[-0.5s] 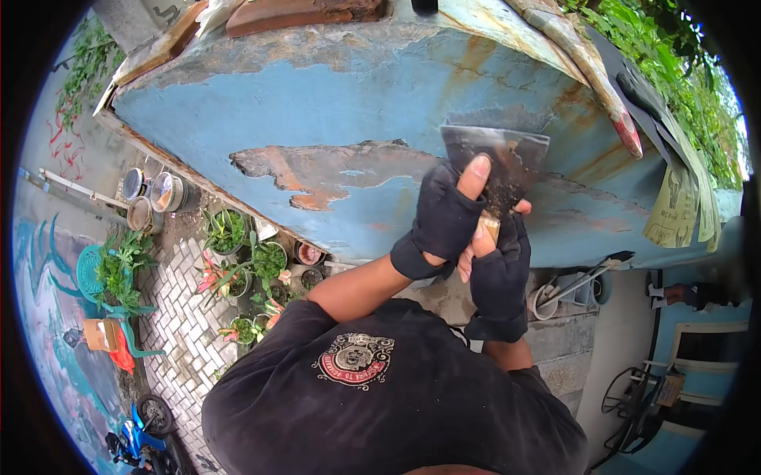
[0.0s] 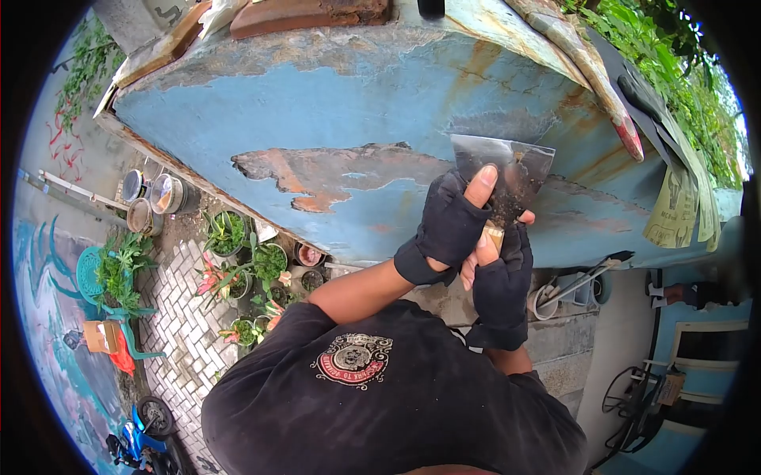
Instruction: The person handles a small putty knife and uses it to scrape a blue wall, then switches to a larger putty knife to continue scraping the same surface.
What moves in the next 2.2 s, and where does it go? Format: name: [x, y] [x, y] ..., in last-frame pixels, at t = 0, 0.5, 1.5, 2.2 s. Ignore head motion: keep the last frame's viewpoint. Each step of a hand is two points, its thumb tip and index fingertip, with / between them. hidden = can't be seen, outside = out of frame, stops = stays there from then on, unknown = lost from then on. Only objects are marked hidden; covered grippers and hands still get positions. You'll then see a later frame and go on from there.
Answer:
wide metal putty knife with wooden handle: [501, 188] [497, 189] [523, 211] [464, 229]
left hand: [489, 165]/[513, 173] [489, 164]/[510, 170] [454, 201]/[479, 202] [421, 223]/[455, 213]
right hand: [484, 233]/[479, 227] [481, 233]/[480, 218] [505, 261]/[496, 242] [463, 265]/[448, 243]

